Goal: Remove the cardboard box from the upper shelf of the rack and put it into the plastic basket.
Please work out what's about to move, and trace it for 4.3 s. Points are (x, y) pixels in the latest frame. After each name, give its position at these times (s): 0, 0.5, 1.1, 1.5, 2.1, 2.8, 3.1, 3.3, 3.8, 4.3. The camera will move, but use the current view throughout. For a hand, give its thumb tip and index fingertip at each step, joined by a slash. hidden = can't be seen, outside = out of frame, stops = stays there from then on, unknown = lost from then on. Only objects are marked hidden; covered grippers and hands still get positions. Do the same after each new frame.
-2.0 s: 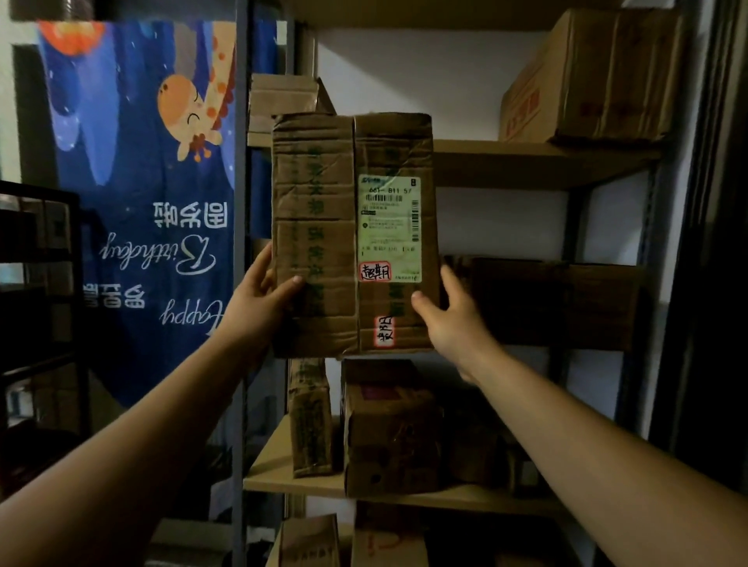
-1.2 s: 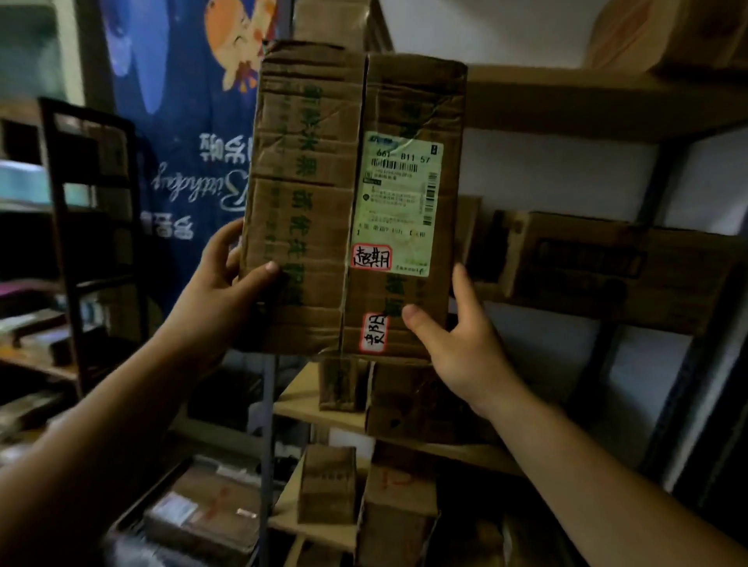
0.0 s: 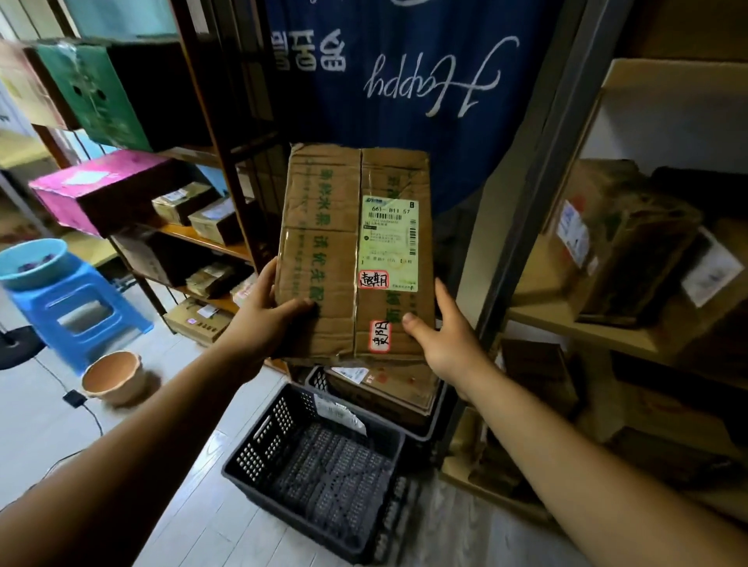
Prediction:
cardboard box with green shipping label: (356, 255) (315, 289) (305, 397) (304, 439) (296, 451) (305, 464) (305, 459) (306, 452) (300, 448) (304, 437)
left hand: (310, 302)/(296, 260) (283, 316)/(282, 295) (270, 408)/(278, 389) (271, 434)/(286, 416) (279, 419)/(275, 403) (278, 450)/(279, 420) (281, 448)/(282, 418) (284, 444)/(286, 417) (273, 466)/(285, 422) (281, 452)/(291, 418)
right hand: (406, 313)/(427, 272) (340, 336)/(374, 313) (334, 408)/(374, 393) (346, 432)/(376, 421) (327, 468)/(344, 463) (327, 490)/(349, 473) (325, 490)/(348, 467) (321, 485)/(340, 461) (308, 485)/(332, 457) (315, 471)/(338, 449)

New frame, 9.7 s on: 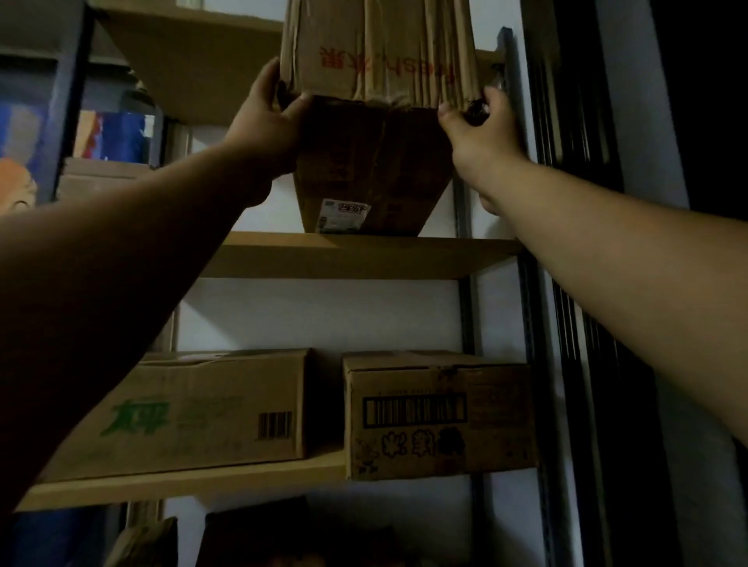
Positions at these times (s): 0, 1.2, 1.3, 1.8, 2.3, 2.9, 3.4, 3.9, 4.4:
cardboard box with red lettering: (376, 117) (360, 146) (349, 155) (332, 237) (303, 231) (305, 341) (309, 328) (251, 355) (250, 316)
left hand: (316, 93)/(291, 54) (278, 74)/(248, 14) (263, 85)/(223, 30) (254, 228)/(206, 147) (168, 245)/(143, 215) (166, 419)/(147, 379) (129, 420)/(138, 390) outside outside
right hand: (445, 101)/(477, 84) (444, 73)/(495, 49) (433, 75)/(485, 48) (412, 187)/(447, 165) (407, 221)/(426, 192) (383, 349)/(420, 299) (374, 352)/(442, 309) (428, 321)/(457, 325) (393, 342)/(412, 350)

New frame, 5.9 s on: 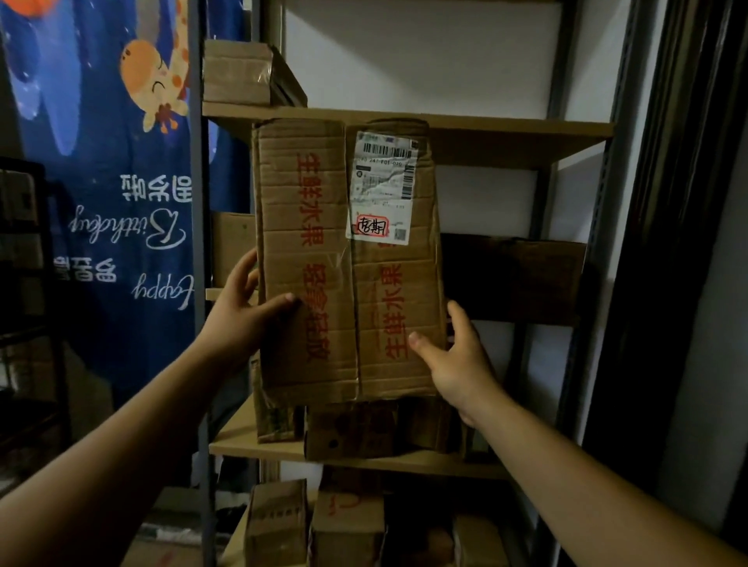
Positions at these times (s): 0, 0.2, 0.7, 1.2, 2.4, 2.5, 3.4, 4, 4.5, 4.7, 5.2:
cardboard box with red lettering: (351, 260) (343, 261) (204, 350) (46, 448) (84, 435) (90, 448) (110, 537) (106, 536) (107, 536) (99, 543) (99, 543)
left hand: (292, 296)/(267, 242) (287, 295)/(264, 242) (141, 414)/(102, 360) outside (25, 436)/(44, 420) (34, 455)/(55, 432) (70, 540)/(84, 521) (61, 548)/(68, 529) (70, 548)/(80, 529) (53, 538)/(62, 518) (17, 501)/(37, 477)
right hand: (411, 328)/(435, 291) (404, 335)/(423, 303) (267, 426)/(301, 378) (72, 514)/(131, 467) (81, 451)/(115, 441) (88, 461)/(119, 452) (110, 545)/(136, 531) (105, 550)/(125, 537) (100, 541)/(126, 533) (91, 524)/(121, 518) (64, 488)/(109, 484)

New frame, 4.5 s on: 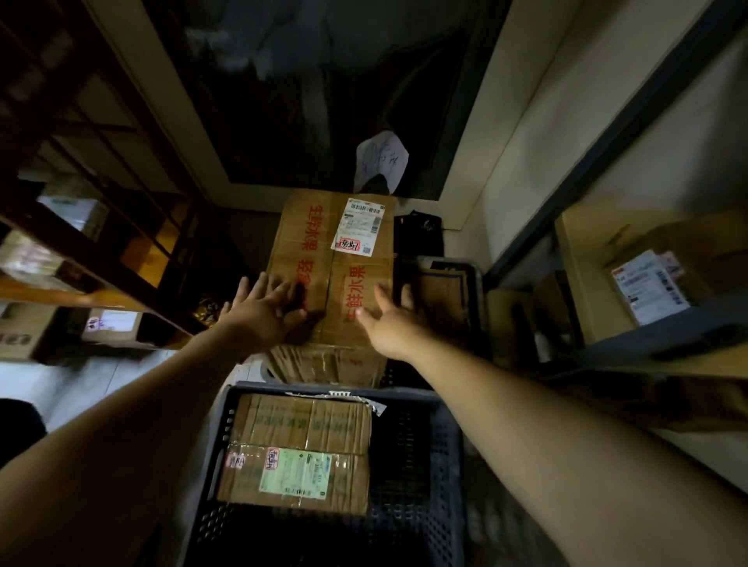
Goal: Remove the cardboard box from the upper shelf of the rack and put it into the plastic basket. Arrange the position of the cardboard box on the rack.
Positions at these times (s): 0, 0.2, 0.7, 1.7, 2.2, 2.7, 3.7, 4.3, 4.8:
left hand: (306, 314)/(288, 276) (311, 334)/(282, 284) outside/(367, 316) unknown
right hand: (359, 306)/(378, 283) (392, 313)/(416, 284) unknown

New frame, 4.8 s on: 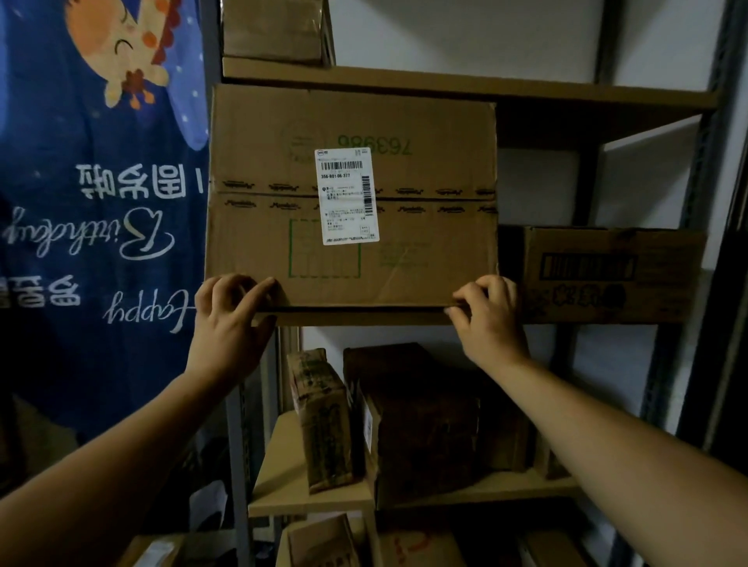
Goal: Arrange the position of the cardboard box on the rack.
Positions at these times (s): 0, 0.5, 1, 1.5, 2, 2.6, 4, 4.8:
wide cardboard box with green logo: (353, 205) (350, 230) (351, 260) (341, 259) stops
cardboard box with large black barcode: (608, 275) (608, 275) (608, 275) (608, 275) (608, 275) (626, 268) (639, 238) (731, 178)
left hand: (269, 329)/(267, 279) (294, 267)/(281, 210) (309, 251)/(288, 195) (350, 259)/(339, 201) (515, 272)/(503, 212) (564, 275)/(563, 229) (561, 259)/(538, 257) (659, 132)/(600, 97)
right hand: (452, 313)/(463, 303) (436, 247)/(445, 230) (420, 256)/(433, 205) (456, 253)/(469, 204) (599, 261)/(617, 211) (647, 278)/(655, 232) (687, 258)/(729, 216) outside

